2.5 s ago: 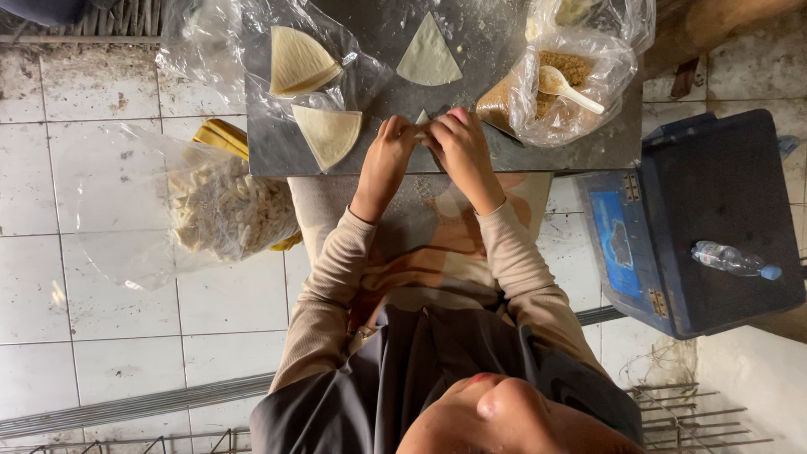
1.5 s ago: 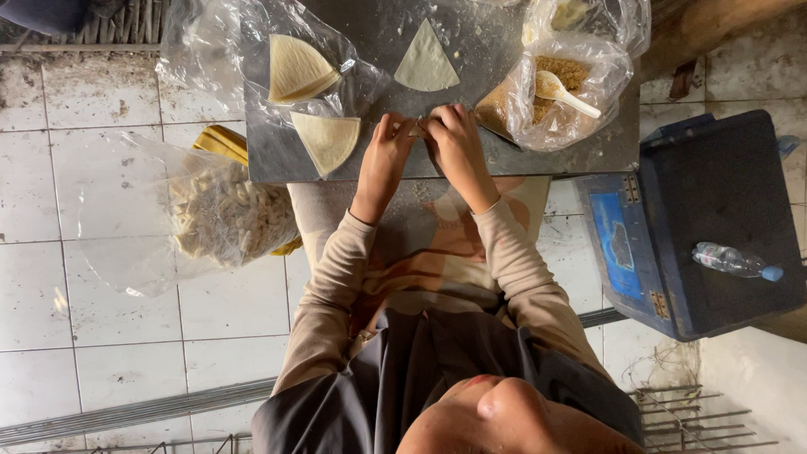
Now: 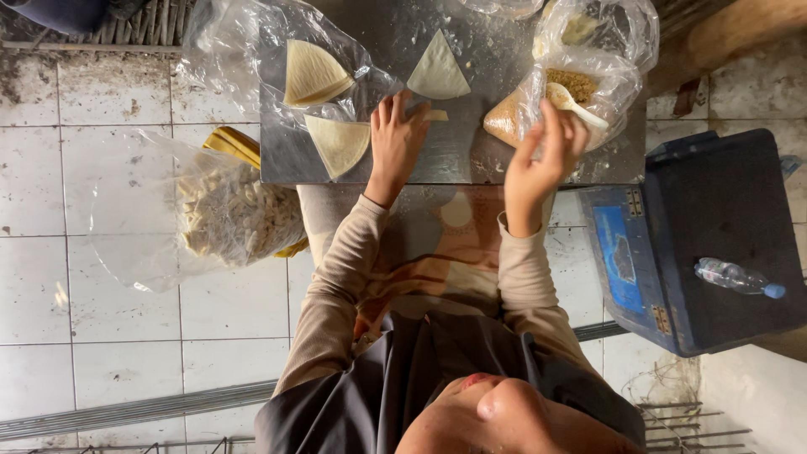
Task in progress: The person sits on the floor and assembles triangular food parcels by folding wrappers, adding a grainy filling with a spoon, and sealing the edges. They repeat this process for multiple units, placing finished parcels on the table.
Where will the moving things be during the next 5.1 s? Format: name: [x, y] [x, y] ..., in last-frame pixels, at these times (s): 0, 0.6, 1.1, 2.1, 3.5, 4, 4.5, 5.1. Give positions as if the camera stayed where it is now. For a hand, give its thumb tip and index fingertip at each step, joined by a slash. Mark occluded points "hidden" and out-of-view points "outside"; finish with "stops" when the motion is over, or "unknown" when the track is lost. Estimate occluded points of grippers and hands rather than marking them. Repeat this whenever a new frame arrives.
white plastic spoon: [572, 106] [565, 106] [590, 104] [571, 115] [476, 171] [463, 176] [586, 116] [569, 107]
rolled pastry parcel: [432, 116] [147, 223] hidden hidden hidden hidden hidden hidden
triangular pastry wrapper: [438, 71] [438, 71] [438, 71] [439, 75] [457, 160] stops
left hand: [426, 124]/[425, 102] [156, 226]/[126, 226] [427, 107]/[432, 98] [430, 106]/[426, 75] [436, 188]/[437, 180] [422, 181]/[426, 179] [432, 180]/[449, 164] [440, 190]/[449, 175]
right hand: [540, 124]/[546, 101] [588, 114]/[593, 106] [615, 101]/[618, 103] [603, 119]/[597, 116] [508, 176]/[503, 174] [490, 194]/[488, 188] [613, 135]/[612, 132] [476, 200]/[476, 182]

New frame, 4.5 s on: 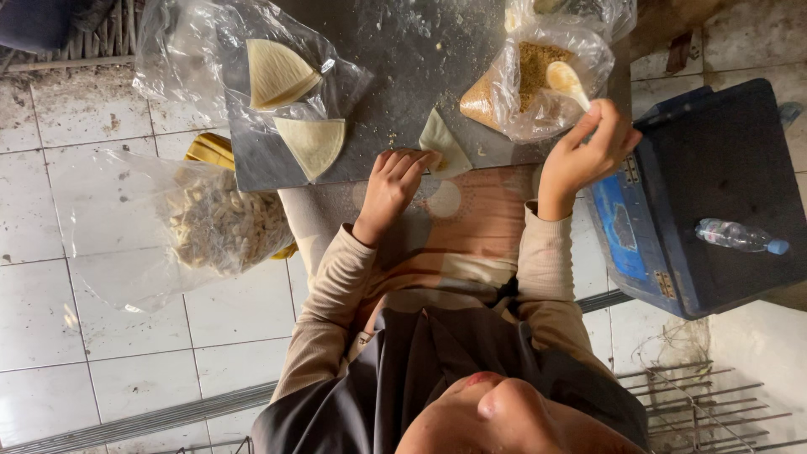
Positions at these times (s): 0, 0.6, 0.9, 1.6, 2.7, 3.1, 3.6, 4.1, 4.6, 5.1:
white plastic spoon: [570, 86] [552, 78] stops
triangular pastry wrapper: [441, 145] [440, 144] [439, 139] [436, 136] [435, 130] [435, 128] stops
left hand: [417, 167]/[433, 149] [427, 177]/[434, 161] [428, 176]/[433, 161] [431, 171]/[432, 160] [425, 152]/[431, 146] [424, 151]/[431, 143] [424, 148]/[429, 140] [423, 143]/[431, 134] [420, 142]/[430, 127] [422, 138]/[426, 122]
right hand: [599, 103]/[598, 99] [465, 184]/[464, 165] [449, 178]/[448, 160] [441, 177]/[444, 159] [438, 150]/[441, 142] [437, 145]/[440, 140] [435, 145]/[439, 136] [437, 139]/[436, 130] [444, 136]/[436, 125] [444, 130]/[439, 115]

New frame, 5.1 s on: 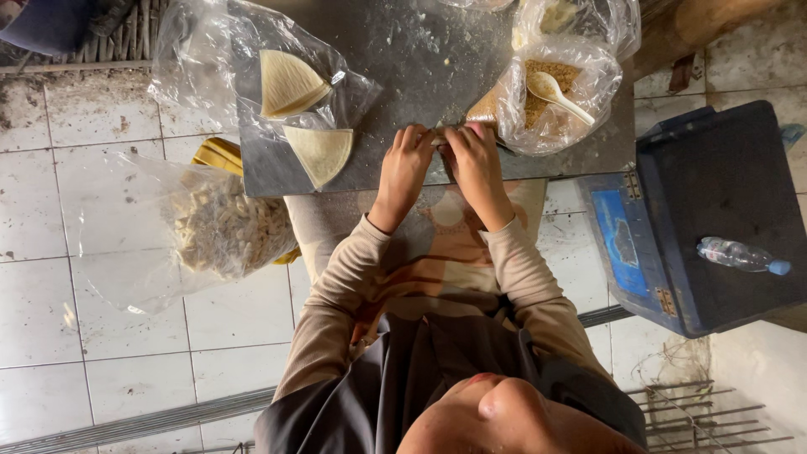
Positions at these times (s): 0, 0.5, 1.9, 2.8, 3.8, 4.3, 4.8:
triangular pastry wrapper: [438, 134] [438, 134] [443, 115] hidden hidden hidden hidden
left hand: [427, 149]/[432, 133] [428, 147]/[431, 126] [430, 125]/[430, 107] [289, 239]/[292, 227] [400, 223]/[400, 204] [353, 195]/[342, 179] [333, 170]/[329, 166]
right hand: [450, 142]/[445, 127] [454, 139]/[445, 128] [481, 150]/[476, 131] [503, 172]/[507, 155] [499, 196]/[501, 181] [499, 188]/[499, 173] [486, 189]/[486, 173]

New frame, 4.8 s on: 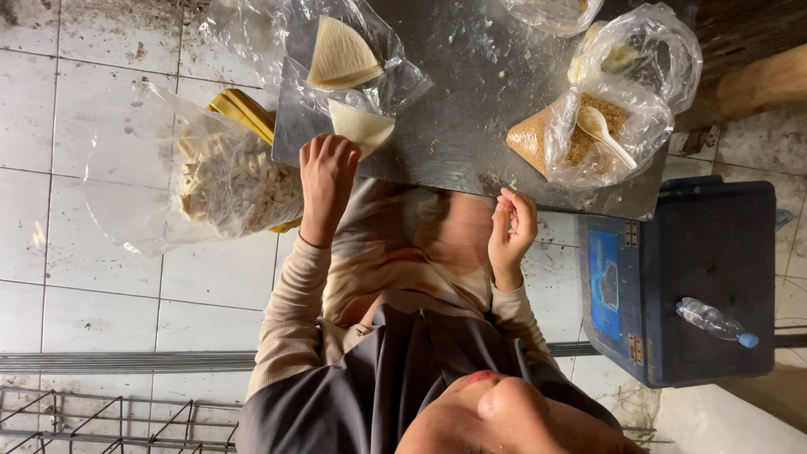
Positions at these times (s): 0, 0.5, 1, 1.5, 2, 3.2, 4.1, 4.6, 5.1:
triangular pastry wrapper: [361, 130] [437, 210] [436, 156] [468, 45] [484, 41] stops
triangular pastry wrapper: hidden [357, 128] [357, 128] [363, 129] [418, 143] [462, 74] [474, 62] stops
triangular pastry wrapper: hidden hidden hidden hidden hidden [343, 48] [468, 112] [463, 108] [472, 108]
left hand: [357, 152]/[354, 148] [419, 197]/[418, 189] [411, 161]/[404, 137] [370, 151]/[366, 143] [405, 138]/[407, 130] [310, 58]/[306, 61] [442, 132]/[442, 108] [437, 111]/[434, 87] [447, 106]/[457, 95]
right hand: [501, 206]/[505, 190] [433, 189]/[429, 171] [439, 145]/[444, 140] [470, 71]/[464, 58] [428, 151]/[420, 117] [483, 102]/[468, 89] [476, 95]/[479, 94] [470, 103]/[475, 87] [474, 124]/[481, 123]

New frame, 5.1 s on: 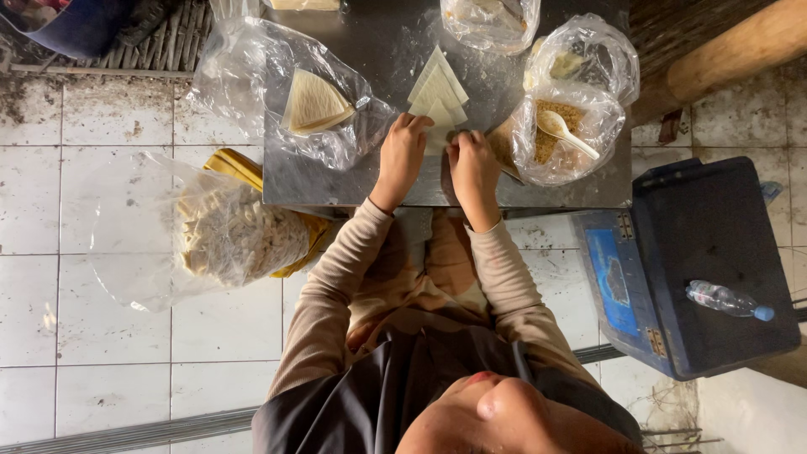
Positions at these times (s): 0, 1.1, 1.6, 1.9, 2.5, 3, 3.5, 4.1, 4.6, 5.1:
triangular pastry wrapper: hidden [322, 91] [365, 116] [416, 184] [431, 144] [436, 150] stops
left hand: [422, 133]/[430, 122] [343, 105]/[321, 97] [356, 128]/[356, 122] [414, 170]/[413, 161] [411, 147]/[412, 138] [413, 166]/[414, 163] [388, 147]/[387, 130] [329, 107]/[324, 103] [320, 89]/[314, 88] [350, 108]/[336, 103]
right hand: [450, 147]/[457, 145] [464, 151]/[466, 136] [429, 168]/[433, 142] [429, 177]/[426, 161] [450, 139]/[450, 133] [456, 171]/[459, 167] [474, 175]/[467, 158] [473, 175]/[469, 165] stops

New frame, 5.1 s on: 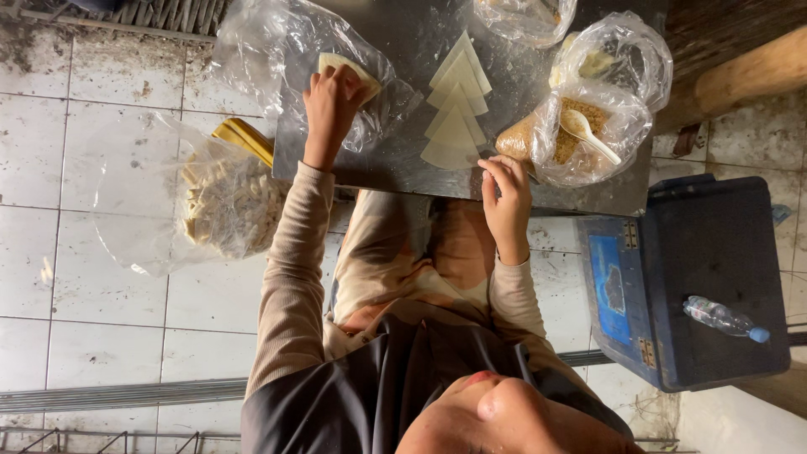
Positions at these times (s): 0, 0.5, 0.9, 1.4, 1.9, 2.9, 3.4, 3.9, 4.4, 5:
triangular pastry wrapper: [353, 76] [342, 70] [358, 83] [417, 185] [442, 185] [445, 174] stops
left hand: [367, 88]/[353, 82] [371, 90]/[364, 76] [350, 58]/[347, 58] [410, 147]/[413, 144] [433, 193]/[442, 170] [445, 155]/[443, 127] [438, 160]/[437, 144] [419, 159]/[421, 147] stops
right hand: [487, 173]/[483, 162] [485, 174]/[481, 163] [486, 175]/[483, 164] [459, 196]/[462, 162] [458, 198]/[460, 172] [455, 182]/[466, 168] [456, 191]/[458, 184] [600, 63]/[592, 56] [589, 69]/[581, 61] [575, 79]/[573, 78]

